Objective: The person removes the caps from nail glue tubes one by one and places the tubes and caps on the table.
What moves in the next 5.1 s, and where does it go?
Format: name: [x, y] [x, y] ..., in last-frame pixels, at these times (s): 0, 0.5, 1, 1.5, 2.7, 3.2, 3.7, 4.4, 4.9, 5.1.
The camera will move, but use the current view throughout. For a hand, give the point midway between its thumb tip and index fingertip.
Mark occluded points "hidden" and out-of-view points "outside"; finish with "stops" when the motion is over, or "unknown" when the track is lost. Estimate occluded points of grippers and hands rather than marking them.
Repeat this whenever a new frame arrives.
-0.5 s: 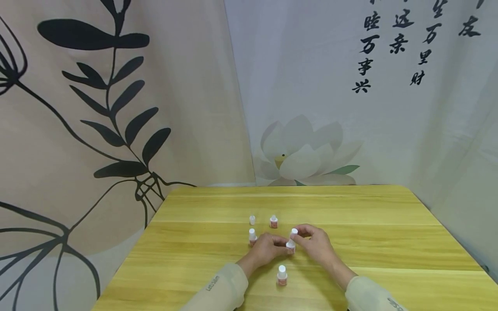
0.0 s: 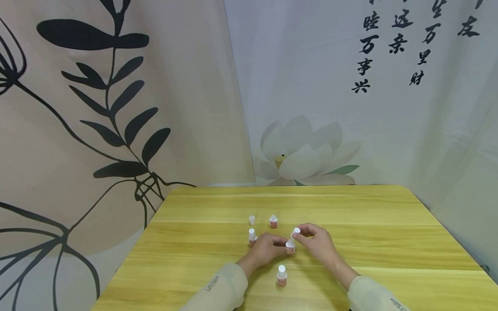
white nail glue brush cap: [296, 232] [298, 232] [301, 230] [304, 229] [309, 229] stops
right hand: [289, 232] [291, 231] [293, 230] [298, 226] [302, 227] stops

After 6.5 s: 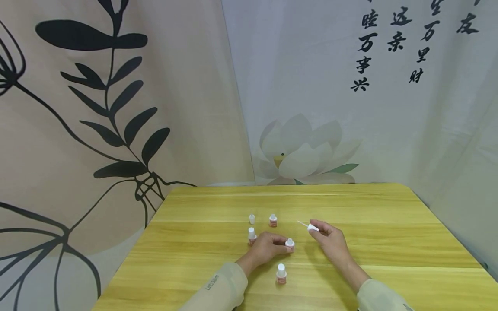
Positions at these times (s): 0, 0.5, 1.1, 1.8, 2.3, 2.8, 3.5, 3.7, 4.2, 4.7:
white nail glue brush cap: [313, 228] [312, 228] [310, 229] [311, 230] [312, 230] [315, 233] [318, 241] [318, 243] [317, 246] [317, 248]
right hand: [305, 225] [305, 226] [304, 226] [305, 229] [305, 228] [307, 232] [311, 242] [311, 244] [311, 248] [310, 250]

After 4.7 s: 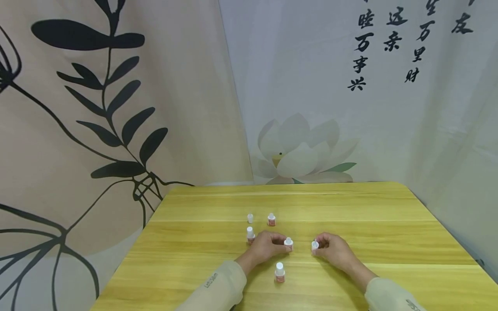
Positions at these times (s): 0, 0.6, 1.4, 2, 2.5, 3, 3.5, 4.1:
left hand: [286, 246] [285, 246] [282, 238] [267, 211] [245, 209] [239, 218] [241, 227] [245, 234]
right hand: [308, 248] [309, 247] [313, 230] [303, 210] [278, 211] [260, 220] [253, 225] [247, 228]

